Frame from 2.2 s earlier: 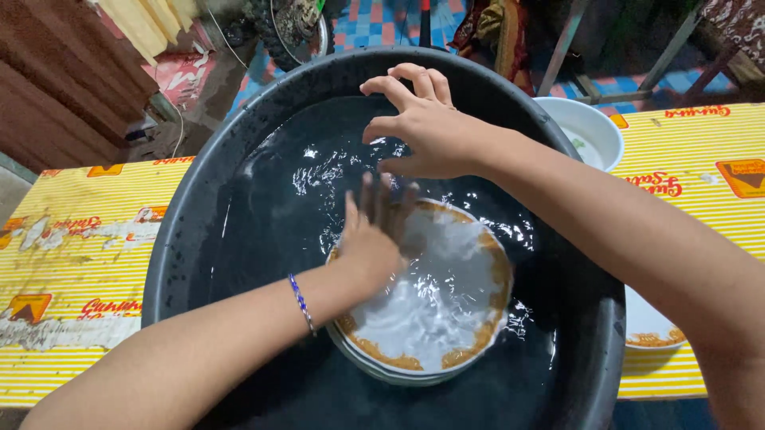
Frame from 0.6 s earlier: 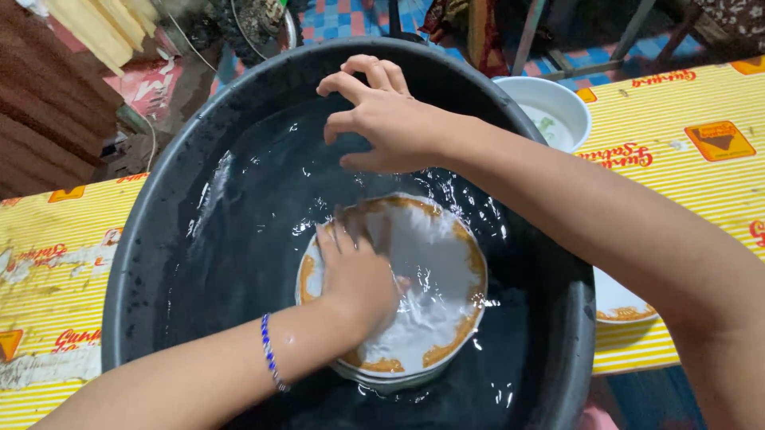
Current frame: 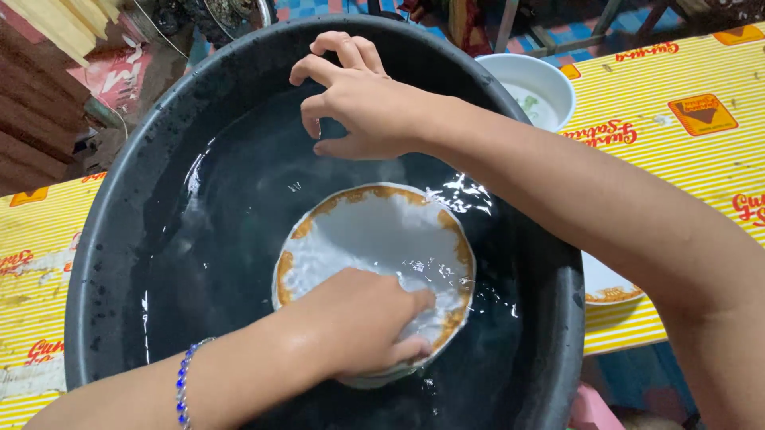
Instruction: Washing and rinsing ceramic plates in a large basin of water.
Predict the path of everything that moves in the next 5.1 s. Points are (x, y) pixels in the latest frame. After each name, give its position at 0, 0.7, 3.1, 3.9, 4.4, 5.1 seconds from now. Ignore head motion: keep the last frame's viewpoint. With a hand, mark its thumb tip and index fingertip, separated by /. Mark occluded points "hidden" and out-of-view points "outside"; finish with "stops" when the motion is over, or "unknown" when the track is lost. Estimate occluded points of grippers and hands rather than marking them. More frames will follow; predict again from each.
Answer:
left hand: (420, 349)/(418, 306) (433, 329)/(416, 286) (371, 334)/(393, 284) (401, 271)/(389, 217) (395, 283)/(386, 237) (381, 273)/(367, 270)
right hand: (325, 151)/(323, 137) (326, 147)/(329, 134) outside (308, 182)/(270, 157) (328, 202)/(318, 188) (333, 195)/(333, 180)

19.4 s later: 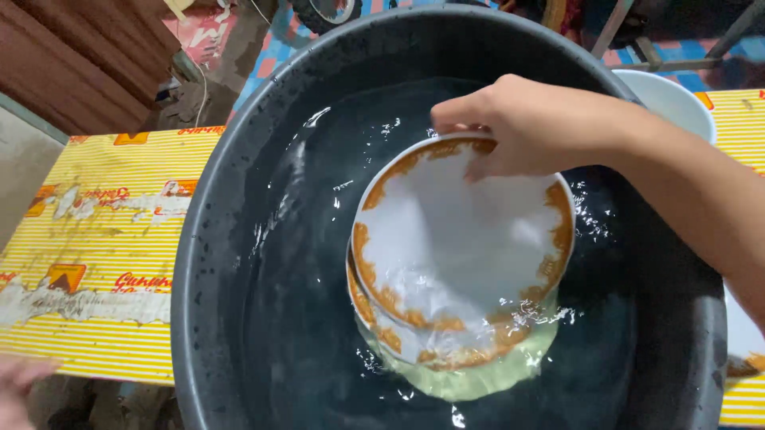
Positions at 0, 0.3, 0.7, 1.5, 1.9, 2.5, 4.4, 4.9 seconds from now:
white plate with gold patterned rim: (463, 236) (492, 192) (650, 99) outside (712, 295) (706, 288) (744, 307) (744, 307)
white plate with gold patterned rim: (436, 334) (436, 334) (469, 315) (454, 307) stops
right hand: (465, 184)/(448, 144) (491, 126)/(471, 92) (703, 31)/outside outside (758, 244)/(763, 212) (750, 238)/outside unknown

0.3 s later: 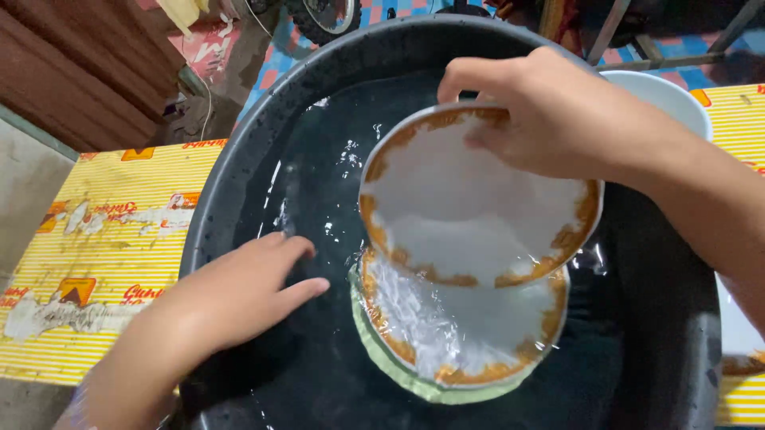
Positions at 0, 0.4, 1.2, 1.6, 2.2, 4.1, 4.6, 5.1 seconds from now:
white plate with gold patterned rim: (480, 197) (626, 105) outside (707, 295) (700, 288) (731, 306) stops
left hand: (323, 287)/(313, 251) (443, 272)/(430, 217) (507, 318)/(534, 234) (522, 367)/(572, 315) (534, 366)/(580, 301) (481, 272)/(497, 205) (471, 299)/(503, 236) (517, 388)/(550, 293)
right hand: (478, 134)/(457, 102) (673, 40)/outside outside (750, 244)/(755, 212) (741, 238)/(759, 207) unknown

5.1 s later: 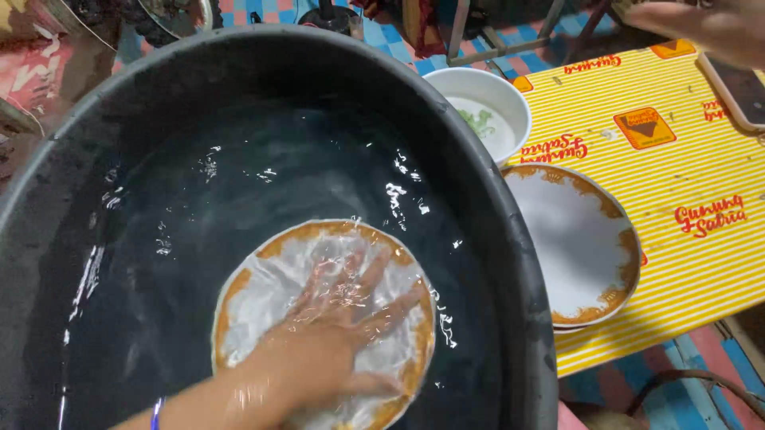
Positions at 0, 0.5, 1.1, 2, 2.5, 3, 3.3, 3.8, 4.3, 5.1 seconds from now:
white plate with gold patterned rim: (324, 328) (341, 313) (342, 320) (337, 316) (344, 308) (336, 318) (337, 312) (336, 307) (328, 300) (340, 311)
left hand: (399, 386)/(413, 284) (257, 265)/(236, 246) (259, 278)/(250, 266) (283, 298)/(270, 288) (371, 350)/(361, 260) (395, 389)/(423, 285) (381, 313)/(362, 224) (366, 320)/(387, 247) (378, 341)/(413, 255) (355, 276)/(376, 225)
right hand: (574, 62)/(615, 30) (252, 187)/(236, 162) (283, 248)/(279, 225) (299, 241)/(286, 225) (310, 228)/(313, 220) (243, 233)/(299, 219) (247, 237)/(295, 225) (237, 228)/(308, 221) (230, 222)/(295, 209) (268, 198)/(316, 203)

